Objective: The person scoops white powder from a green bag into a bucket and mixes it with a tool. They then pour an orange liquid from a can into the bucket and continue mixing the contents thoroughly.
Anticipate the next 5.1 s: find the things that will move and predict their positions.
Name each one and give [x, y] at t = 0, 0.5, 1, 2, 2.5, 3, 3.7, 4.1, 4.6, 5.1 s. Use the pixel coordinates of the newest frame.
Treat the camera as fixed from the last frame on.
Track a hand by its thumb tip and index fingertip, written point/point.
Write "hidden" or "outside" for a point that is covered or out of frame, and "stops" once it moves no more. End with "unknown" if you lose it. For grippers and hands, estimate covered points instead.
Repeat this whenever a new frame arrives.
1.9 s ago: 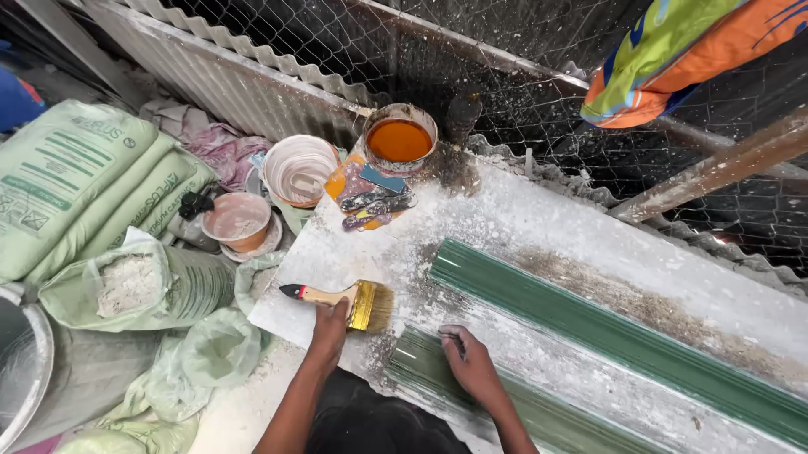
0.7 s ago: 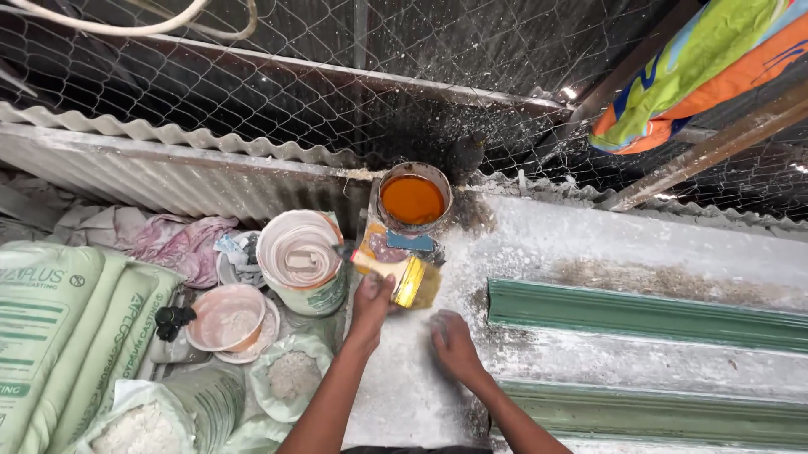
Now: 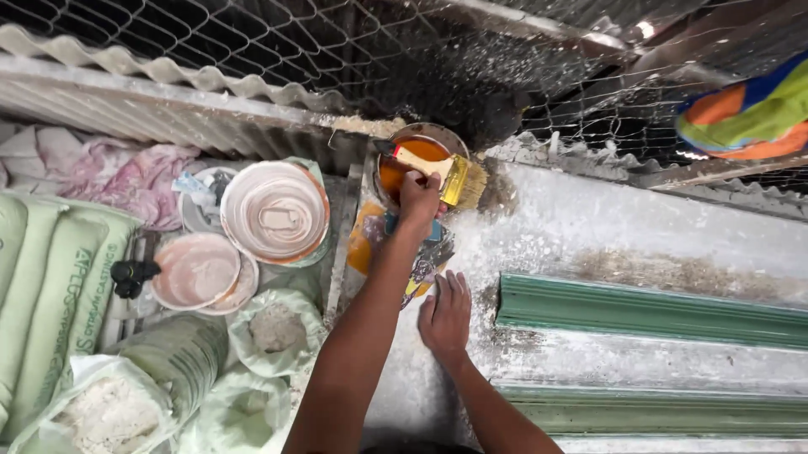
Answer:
wide paintbrush with wooden handle: [444, 175] [462, 172] stops
large plaster-coated orange bucket: [275, 212] [273, 209] [276, 207] [176, 438] [433, 399] [440, 410] [435, 421] stops
white plastic scoop: [279, 218] [279, 218] [279, 218] [279, 218] [279, 218] [392, 309] [431, 323] [421, 334] [428, 316] [422, 321]
left hand: [433, 176]/[426, 178] [261, 276]/[254, 279] [274, 250]/[274, 253] outside outside outside outside/[435, 425] outside/[406, 408] [428, 444]/[432, 408] [442, 434]/[413, 387]
right hand: [429, 299]/[436, 276] [422, 299]/[431, 276] [420, 305]/[430, 282] [362, 418]/[340, 394] [479, 439]/[465, 433] [432, 432]/[433, 406] [475, 446]/[467, 434] [449, 438]/[451, 445] [459, 379]/[460, 364] [475, 410]/[442, 400]

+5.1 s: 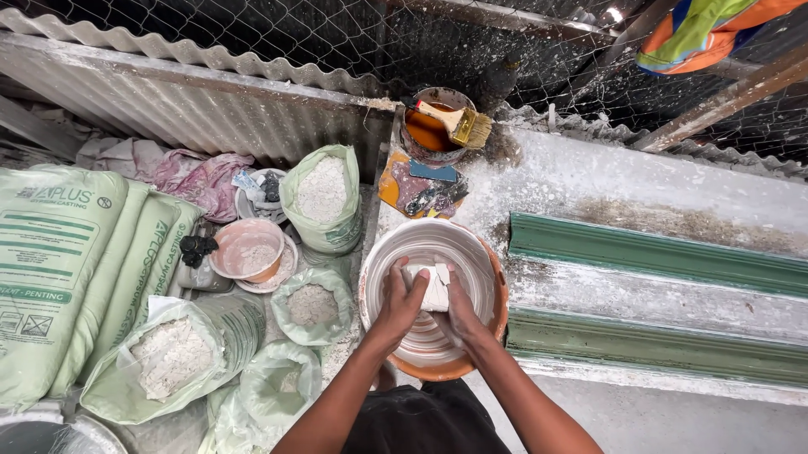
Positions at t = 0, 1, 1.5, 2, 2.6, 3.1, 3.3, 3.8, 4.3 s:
putty knife with purple and yellow handle: [439, 202] [439, 202] [439, 202] [439, 202] [439, 202] [412, 168] [376, 185] [366, 323] [423, 342]
left hand: [428, 270]/[408, 258] [459, 294]/[425, 262] [447, 294]/[417, 276] [418, 245]/[417, 257] [412, 227]/[424, 220] [403, 194]/[414, 170] [370, 244]/[355, 208] [409, 384]/[382, 358] [451, 393]/[395, 372]
right hand: [455, 261]/[432, 268] [462, 272]/[439, 292] [445, 307]/[439, 254] [440, 308]/[451, 275] [442, 313]/[452, 275] [435, 311]/[437, 275] [445, 304]/[427, 275] [439, 311]/[432, 270] [442, 315]/[432, 277]

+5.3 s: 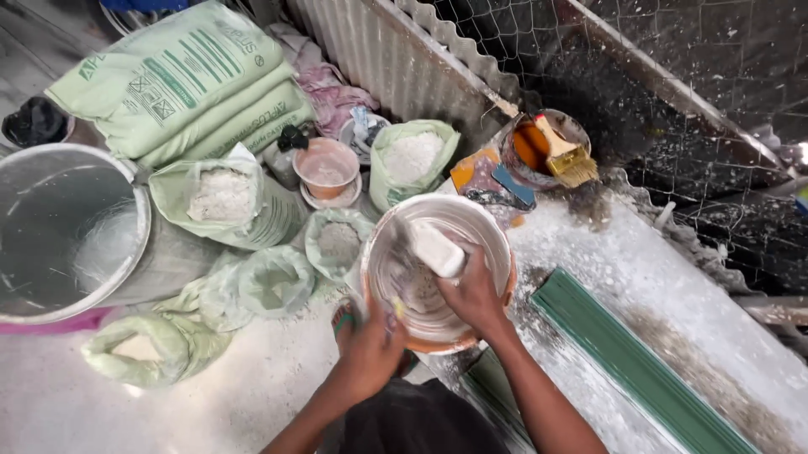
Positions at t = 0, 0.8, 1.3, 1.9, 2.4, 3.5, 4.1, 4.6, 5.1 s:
large plaster-coated orange bucket: [437, 272] [437, 272] [437, 272] [437, 272] [437, 272] [465, 264] [442, 247] [405, 294] [407, 299]
white plastic scoop: [437, 250] [432, 254] [442, 246] [441, 251] [537, 222] hidden hidden [525, 242] [525, 242]
putty knife with purple and yellow handle: [398, 277] [384, 270] [334, 250] [375, 255] [391, 255] [366, 333] [450, 333] hidden hidden
left hand: [388, 317]/[365, 275] [403, 333]/[400, 328] [372, 306]/[360, 286] [395, 313]/[393, 299] [387, 302]/[372, 282] [374, 339]/[361, 323] [416, 342]/[417, 318] [337, 237]/[336, 220] [384, 232]/[388, 213]
right hand: [441, 279]/[459, 243] [431, 279]/[449, 241] [471, 234]/[460, 237] [466, 240]/[439, 243] [576, 214]/[557, 209] [519, 257]/[526, 239] [504, 245]/[511, 222] [457, 266]/[454, 239] [395, 230]/[397, 195]

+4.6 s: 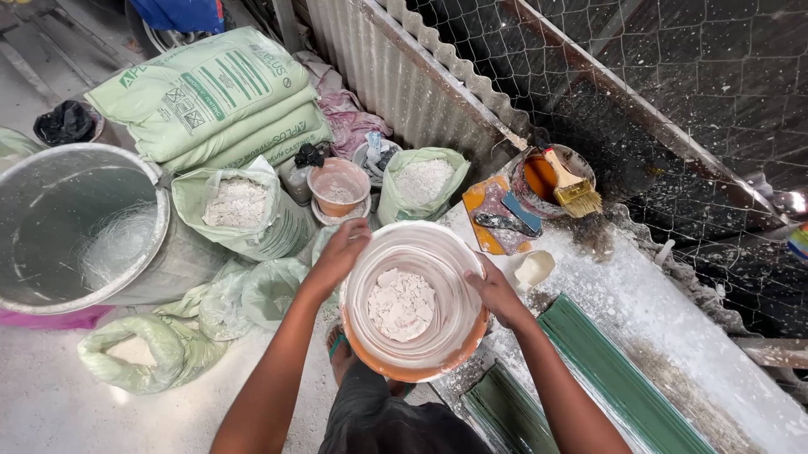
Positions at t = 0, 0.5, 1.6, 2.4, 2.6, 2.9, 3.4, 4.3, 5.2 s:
large plaster-coated orange bucket: [414, 300] [409, 301] [402, 288] [398, 290] [397, 292] [395, 289] [399, 289] [402, 293] [417, 296]
left hand: [363, 232]/[361, 218] [403, 236]/[407, 220] [397, 234]/[390, 213] [399, 237]/[394, 216] [401, 239]/[396, 219] [399, 234]/[403, 207] [406, 233]/[411, 222] [407, 233]/[412, 224] [384, 241]/[379, 234]
right hand: [468, 275]/[468, 251] [416, 233]/[419, 204] [414, 234]/[428, 230] [419, 235]/[435, 227] [418, 233]/[436, 227] [407, 232]/[419, 213] [417, 213]/[427, 226] [430, 250]/[430, 237] [418, 239]/[432, 230]

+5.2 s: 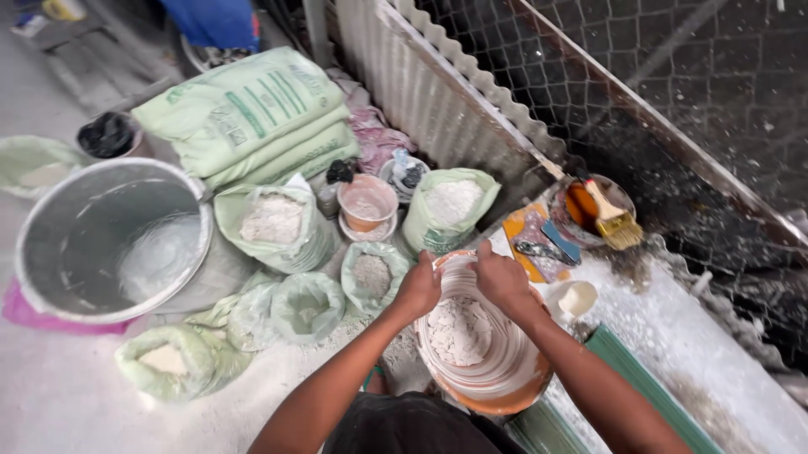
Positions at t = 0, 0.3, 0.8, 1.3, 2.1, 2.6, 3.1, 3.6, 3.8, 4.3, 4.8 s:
large plaster-coated orange bucket: [482, 332] [483, 328] [484, 328] [491, 331] [488, 342] [480, 332] [481, 322] [488, 328] [491, 316] [503, 309] [483, 310]
left hand: [441, 270]/[433, 262] [435, 272]/[423, 266] [439, 271]/[419, 267] [442, 281]/[425, 272] [470, 293]/[448, 274] [444, 301]/[439, 275] [439, 242]/[423, 239] [475, 310]/[474, 273] [451, 307]/[447, 277] [435, 281]/[424, 263] [479, 282]/[470, 259]
right hand: [474, 269]/[487, 261] [469, 266]/[484, 258] [474, 266]/[491, 242] [536, 303]/[539, 282] [528, 322]/[533, 283] [526, 309]/[530, 264] [540, 327]/[542, 300] [537, 312]/[557, 282] [546, 288]/[552, 257] [574, 280]/[579, 261] [516, 296]/[546, 273]

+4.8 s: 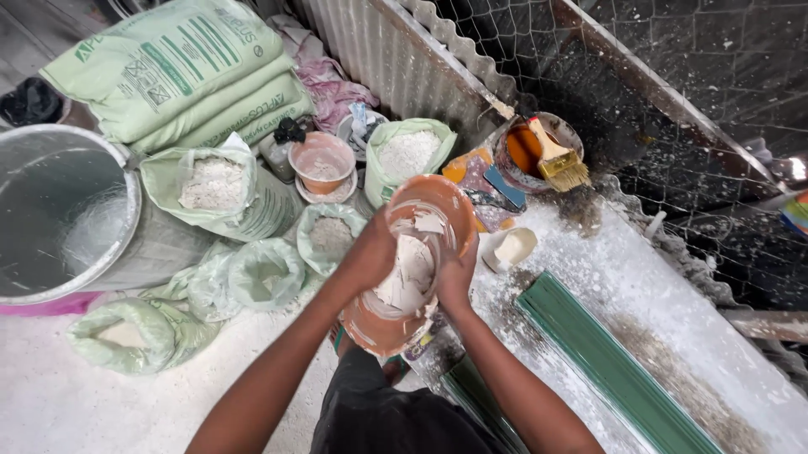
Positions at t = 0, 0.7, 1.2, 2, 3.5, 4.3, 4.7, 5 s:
large plaster-coated orange bucket: [407, 265] [398, 249] [393, 240] [389, 225] [371, 240] [391, 237] [396, 241] [395, 244]
putty knife with purple and yellow handle: [425, 338] [425, 338] [430, 318] [350, 207] [367, 206] [391, 184] [407, 228] [397, 239]
left hand: [393, 235]/[388, 212] [340, 238]/[335, 207] [332, 222]/[324, 203] [360, 231]/[373, 231] [387, 217]/[396, 217] [391, 209]/[401, 191] [408, 241]/[420, 241] [397, 245]/[407, 259]
right hand: [443, 248]/[477, 221] [481, 227]/[483, 216] [414, 332]/[426, 340] [391, 276]/[393, 266] [439, 240]/[446, 221] [459, 233]/[466, 226] [479, 240]/[478, 233] [480, 236]/[477, 236]

